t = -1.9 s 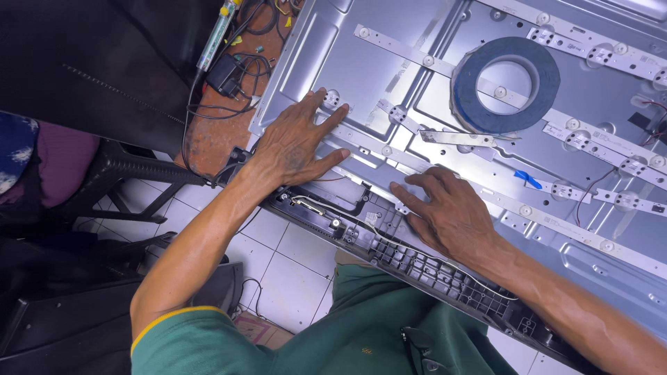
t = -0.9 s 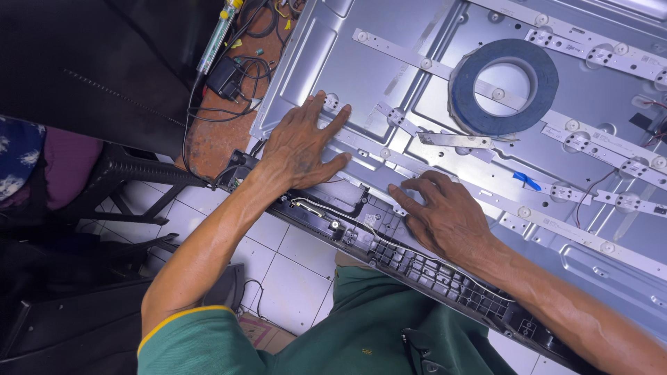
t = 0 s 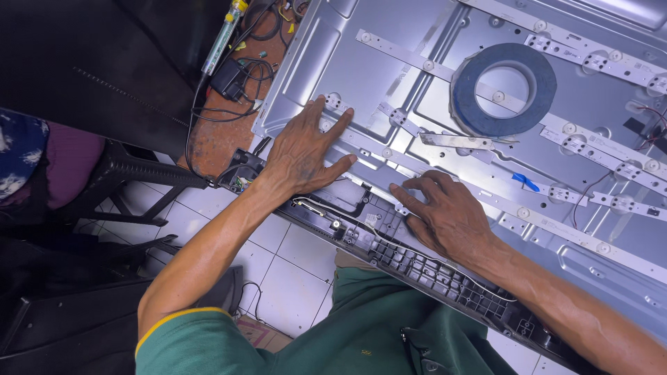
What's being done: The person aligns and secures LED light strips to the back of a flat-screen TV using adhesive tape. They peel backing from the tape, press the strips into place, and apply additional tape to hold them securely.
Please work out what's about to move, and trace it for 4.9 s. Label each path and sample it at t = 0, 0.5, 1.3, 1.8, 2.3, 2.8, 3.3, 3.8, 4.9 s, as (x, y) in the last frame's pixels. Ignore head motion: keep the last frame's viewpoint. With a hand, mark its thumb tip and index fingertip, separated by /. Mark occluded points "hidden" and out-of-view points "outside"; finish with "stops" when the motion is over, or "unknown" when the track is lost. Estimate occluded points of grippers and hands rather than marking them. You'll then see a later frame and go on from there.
left hand: (355, 156)/(351, 112) (351, 162)/(348, 117) (353, 162)/(349, 114) (360, 161)/(350, 110) (366, 162)/(351, 113) (367, 165)/(349, 116) (370, 166)/(350, 117) (368, 171)/(349, 117) (367, 177)/(350, 111)

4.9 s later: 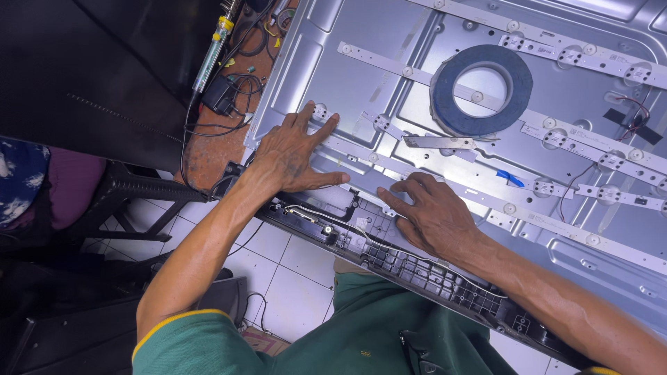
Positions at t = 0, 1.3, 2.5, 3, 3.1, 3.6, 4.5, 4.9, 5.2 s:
metal cutter blade: (440, 143) (440, 143) (440, 143) (440, 143) (440, 143) (440, 143) (440, 143) (440, 143) (420, 142)
left hand: (353, 181)/(335, 118) (311, 140)/(300, 85) (305, 133)/(288, 76) (303, 127)/(288, 69) (309, 127)/(294, 68) (309, 129)/(296, 74) (305, 132)/(289, 81) (297, 122)/(262, 72) (297, 122)/(259, 67)
right hand: (401, 216)/(379, 195) (430, 182)/(421, 171) (494, 267)/(503, 228) (505, 276)/(539, 235) (507, 277)/(543, 238) (510, 281)/(550, 240) (533, 279)/(555, 228) (455, 194)/(453, 167) (427, 157)/(424, 139)

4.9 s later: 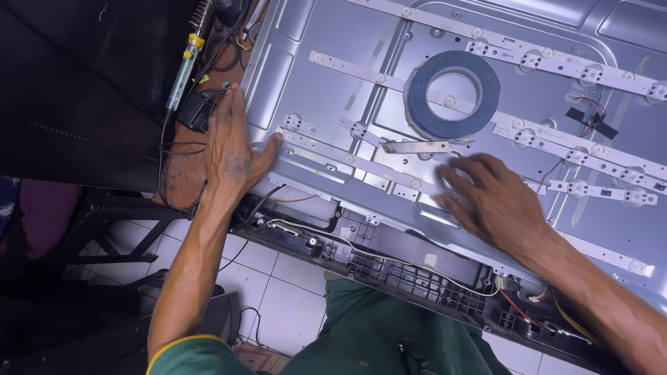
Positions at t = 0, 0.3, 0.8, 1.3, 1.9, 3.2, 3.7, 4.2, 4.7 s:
blue tape roll: (451, 96) (451, 96) (451, 96) (451, 96) (451, 96) (462, 89) stops
metal cutter blade: (417, 147) (401, 147) (418, 136) (494, 103) (496, 127) (474, 113) (481, 115) stops
left hand: (277, 134)/(237, 86) (276, 134)/(234, 82) (276, 136)/(239, 83) (336, 145)/(345, 107) (356, 143)/(368, 130) (426, 105)/(425, 91) (431, 100)/(434, 83) (427, 95)/(436, 89) (428, 94)/(437, 88)
right hand: (439, 197)/(435, 170) (410, 162)/(406, 144) (425, 144)/(429, 133) (502, 99)/(497, 104) (487, 139)/(487, 119) (440, 117)/(459, 122) (443, 118)/(465, 125) (443, 121)/(461, 124) (440, 121)/(457, 123)

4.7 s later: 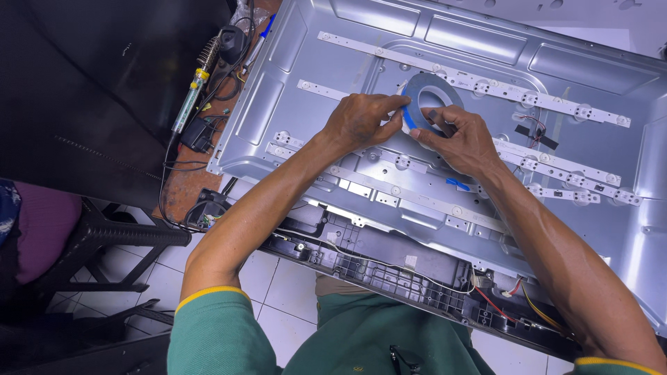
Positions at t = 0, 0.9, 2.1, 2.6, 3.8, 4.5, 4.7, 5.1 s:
blue tape roll: (432, 105) (432, 106) (424, 128) (425, 129) (421, 121) stops
metal cutter blade: (445, 127) (443, 126) (428, 156) (428, 156) hidden (393, 137) stops
left hand: (399, 109)/(407, 104) (401, 118)/(398, 112) (345, 103)/(348, 105) (385, 144)/(384, 116) (373, 135)/(382, 135) (373, 133)/(379, 135) (372, 133)/(375, 137) (368, 132)/(373, 136)
right hand: (412, 133)/(427, 134) (414, 132)/(425, 130) (416, 161)/(414, 142) (419, 162)/(413, 142) (402, 138)/(396, 128) (395, 145)/(395, 131) (397, 152)/(394, 137) (392, 147)/(389, 135)

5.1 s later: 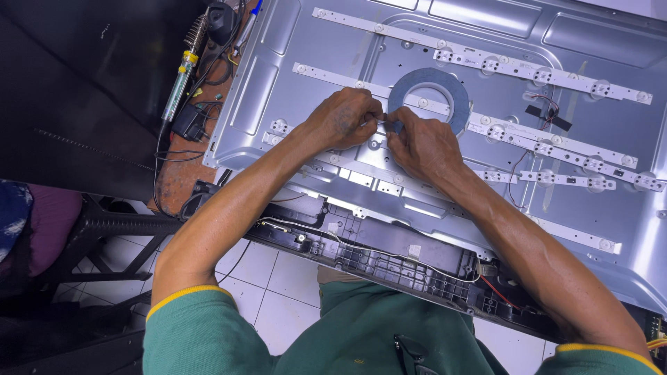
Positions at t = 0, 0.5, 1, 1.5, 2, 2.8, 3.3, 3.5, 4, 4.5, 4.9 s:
metal cutter blade: (393, 125) (386, 127) (410, 113) (405, 104) stops
short white LED strip piece: hidden hidden hidden hidden (344, 129) (352, 120) (380, 134) stops
cut piece of blue tape: hidden (374, 107) (381, 103) (392, 122) (402, 114) (389, 154) (375, 148) (375, 147) stops
left hand: (370, 118)/(375, 122) (365, 106)/(375, 106) (376, 105)/(373, 97) (388, 128)/(374, 123) (334, 136)/(345, 117) (348, 124)/(353, 114) (369, 137)/(380, 131) (370, 138)/(380, 133) (370, 139)/(381, 136) stops
right hand: (396, 134)/(393, 121) (393, 135)/(390, 121) (418, 108)/(417, 101) (395, 120)/(396, 126) (416, 126)/(418, 126) (401, 158)/(405, 150) (394, 149)/(398, 142) (395, 147)/(400, 141) (398, 142)/(402, 138) (397, 138)/(404, 136) (399, 136)/(406, 135)

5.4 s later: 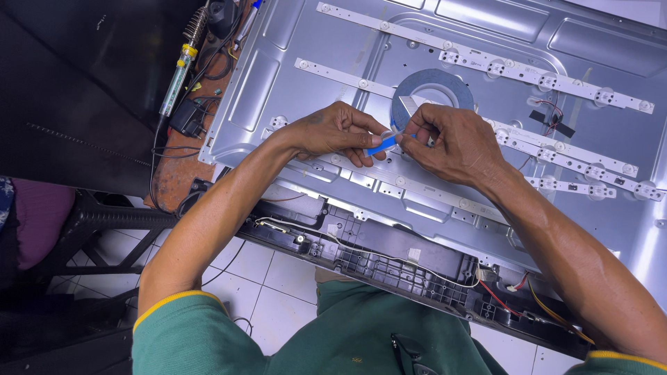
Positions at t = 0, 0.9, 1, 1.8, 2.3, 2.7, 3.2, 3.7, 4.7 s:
short white LED strip piece: (386, 141) (395, 137) (395, 137) (401, 142) (411, 128) (407, 129) (407, 112) (414, 104) (414, 107)
cut piece of blue tape: (384, 145) (396, 139) (397, 137) (401, 143) (410, 129) (407, 130) (408, 112) (415, 104) (414, 109)
left hand: (379, 143)/(392, 138) (388, 155)/(397, 141) (387, 156)/(396, 141) (379, 166)/(406, 140) (401, 131)/(420, 114) (394, 128)/(415, 113) (395, 113)/(411, 102) (399, 110)/(413, 96) (402, 114)/(414, 96)
right hand: (403, 138)/(412, 136) (406, 137)/(418, 131) (406, 137)/(422, 127) (424, 121)/(418, 123) (411, 123)/(425, 91) (403, 138)/(428, 81) (399, 138)/(398, 139) (404, 133)/(402, 132) (408, 137)/(409, 134)

